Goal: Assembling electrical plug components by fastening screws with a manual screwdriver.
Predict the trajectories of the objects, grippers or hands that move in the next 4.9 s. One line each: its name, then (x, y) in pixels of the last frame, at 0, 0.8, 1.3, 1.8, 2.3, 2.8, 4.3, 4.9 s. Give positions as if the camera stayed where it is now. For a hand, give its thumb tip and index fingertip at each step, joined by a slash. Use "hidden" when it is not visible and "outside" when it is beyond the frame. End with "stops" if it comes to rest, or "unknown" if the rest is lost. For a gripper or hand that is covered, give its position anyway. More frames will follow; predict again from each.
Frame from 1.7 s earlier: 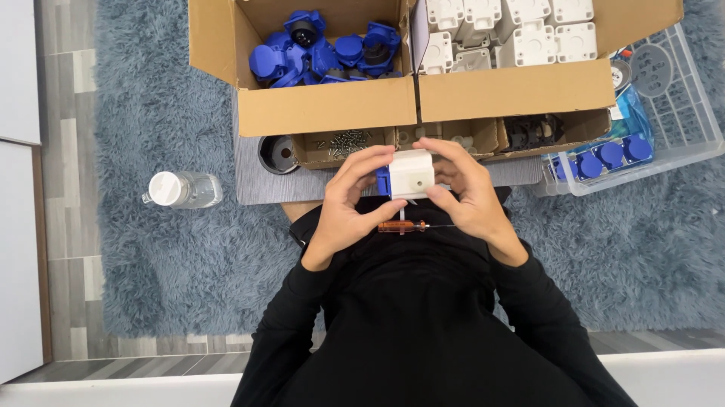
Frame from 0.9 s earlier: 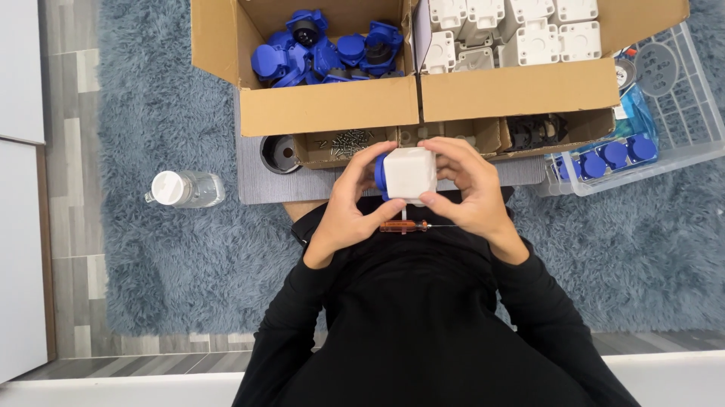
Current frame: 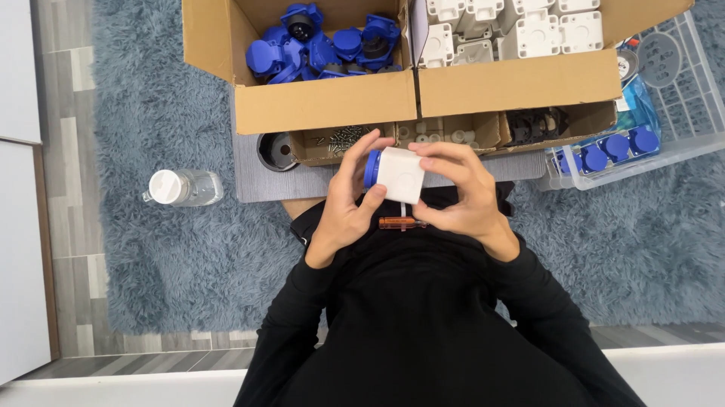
assembled white socket with blue cap: (394, 174) (404, 174) (409, 173) (449, 169) (508, 175) outside (639, 126) (653, 133)
left hand: (387, 186)/(380, 132) (394, 208)/(385, 140) (408, 206)/(397, 149) (419, 218)/(391, 153) (427, 210)/(417, 174) (406, 200)/(408, 182) (291, 69)/(282, 35) (354, 19)/outside
right hand: (407, 188)/(421, 156) (410, 200)/(429, 157) (408, 195)/(430, 159) (401, 194)/(416, 158) (427, 199)/(447, 157) (689, 106)/outside (598, 131)/(606, 127) (599, 141)/(603, 141)

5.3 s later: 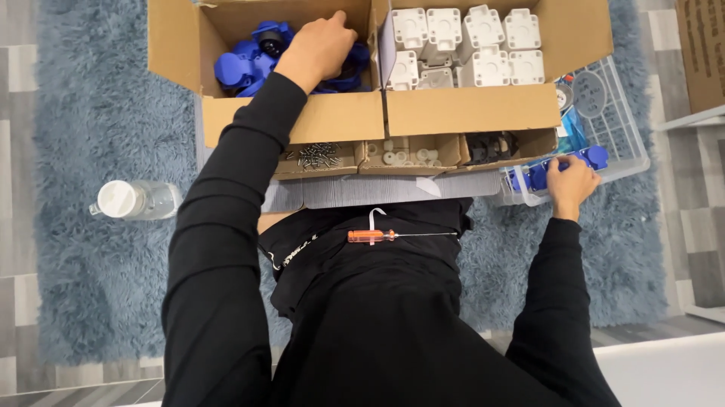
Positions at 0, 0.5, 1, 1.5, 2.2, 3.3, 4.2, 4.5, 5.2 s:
blue socket cover with black core: hidden (330, 52) (372, 204) (393, 199) (386, 198) stops
black rubber gasket: hidden hidden hidden hidden (522, 154) (418, 205) (395, 215) (390, 204) (386, 203)
left hand: (330, 53)/(341, 42) (319, 56)/(340, 23) (366, 226)/(379, 220) (389, 218)/(397, 205) (394, 216)/(391, 206) (387, 216)/(381, 202) (383, 219)/(388, 219) (380, 215)/(386, 214) (375, 210)/(383, 208)
right hand: (555, 160)/(557, 162) (623, 150)/(628, 144) (507, 156)/(506, 172) (495, 140)/(508, 138) (531, 161)/(528, 143) (426, 212)/(426, 215) (406, 213)/(404, 211) (406, 206)/(404, 207) (400, 201)/(397, 201)

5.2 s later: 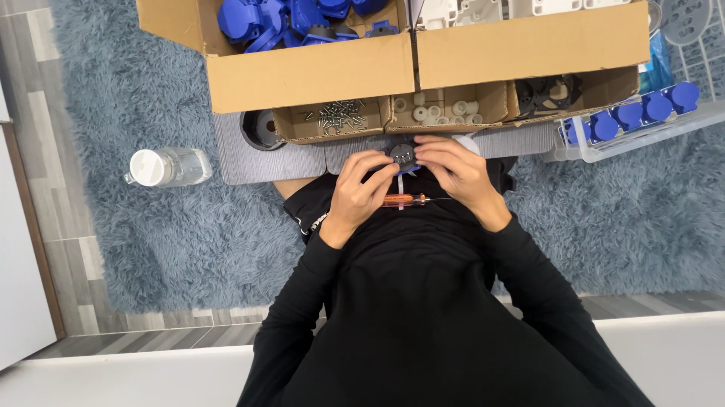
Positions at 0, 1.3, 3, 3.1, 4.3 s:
blue socket cover with black core: (402, 157) (404, 157) (393, 165) (388, 168) (372, 179)
black rubber gasket: (403, 158) (404, 159) (393, 167) (389, 169) hidden
white socket housing: outside outside outside (542, 18) (447, 171)
left hand: (392, 166)/(400, 163) (392, 175)/(391, 173) (397, 182)/(384, 144) (399, 183)/(376, 147) (386, 203)/(362, 153)
right hand: (418, 154)/(415, 155) (417, 165)/(414, 165) outside unknown

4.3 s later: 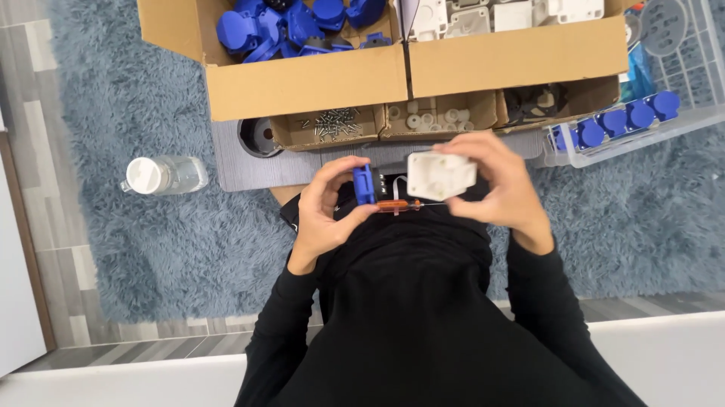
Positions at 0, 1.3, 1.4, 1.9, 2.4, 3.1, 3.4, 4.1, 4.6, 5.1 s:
blue socket cover with black core: (367, 184) (394, 198) (393, 200) (370, 215) (357, 198) (356, 193) (356, 192) (357, 195) (363, 197) (367, 201)
white socket housing: (439, 176) (417, 186) (416, 188) (384, 198) (374, 184) (373, 179) stops
small white grommet: hidden hidden hidden hidden hidden hidden (431, 124) (404, 180) stops
left hand: (381, 208)/(357, 159) (403, 220)/(394, 185) (401, 224)/(394, 188) (383, 236)/(392, 176) (361, 201)/(374, 171) (355, 193)/(370, 166) (353, 193)/(369, 164) (364, 199)/(368, 164) (374, 203)/(368, 164) (386, 211)/(373, 165)
right hand: (436, 197)/(442, 150) (412, 205)/(407, 168) (411, 207)/(406, 170) (389, 222)/(383, 185) (401, 174)/(420, 125) (386, 117)/(417, 129) (423, 128)/(429, 118) (408, 189)/(405, 184) stops

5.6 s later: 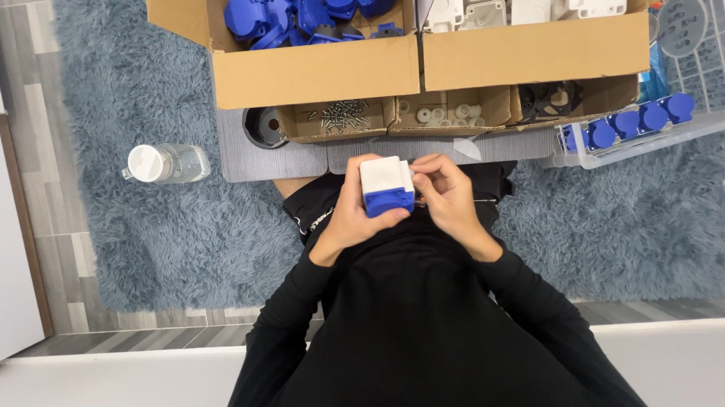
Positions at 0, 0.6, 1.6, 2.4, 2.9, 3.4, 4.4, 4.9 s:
blue socket cover with black core: (389, 202) (413, 236) (396, 166) (404, 156) (398, 153) (396, 155) stops
white socket housing: (385, 175) (414, 214) (363, 170) (369, 150) (360, 162) (366, 165) (377, 175) (377, 175)
orange-handled screwdriver: (421, 202) hidden (400, 201) (436, 116) (385, 110) (428, 116) (538, 126) (530, 125)
left hand: (412, 218)/(385, 163) (424, 239)/(429, 194) (399, 185)/(384, 145) (406, 178)/(381, 138) (404, 176)/(377, 136) (400, 175)/(373, 139) (375, 148)/(373, 134) (370, 148)/(373, 135)
right hand: (413, 173)/(410, 169) (441, 170)/(423, 202) (404, 211)/(405, 193) (490, 135)/(557, 125) (402, 115)/(432, 87) (457, 110)/(504, 87) (590, 113)/(665, 77) (578, 118)/(661, 71)

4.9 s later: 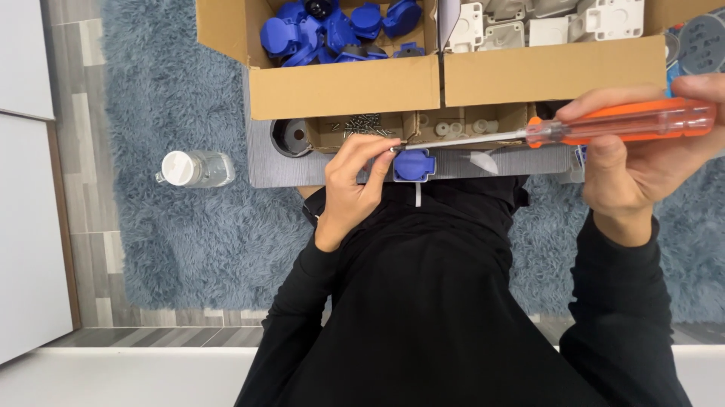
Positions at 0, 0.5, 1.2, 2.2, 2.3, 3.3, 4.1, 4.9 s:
white socket housing: (400, 173) (400, 173) (429, 172) (433, 175) stops
orange-handled screwdriver: (552, 132) (545, 135) (483, 108) (461, 120) (462, 118) (457, 121) stops
small metal screw: (398, 148) (419, 167) (431, 149) hidden hidden hidden hidden hidden
left hand: (394, 155)/(397, 143) (414, 174)/(418, 157) (433, 181)/(418, 162) stops
right hand: (597, 131)/(678, 88) (554, 144)/(651, 69) (477, 123)/(503, 59) (427, 135)/(442, 74) (449, 138)/(438, 80) (441, 135)/(439, 81) (424, 136)/(436, 74) (411, 136)/(442, 76)

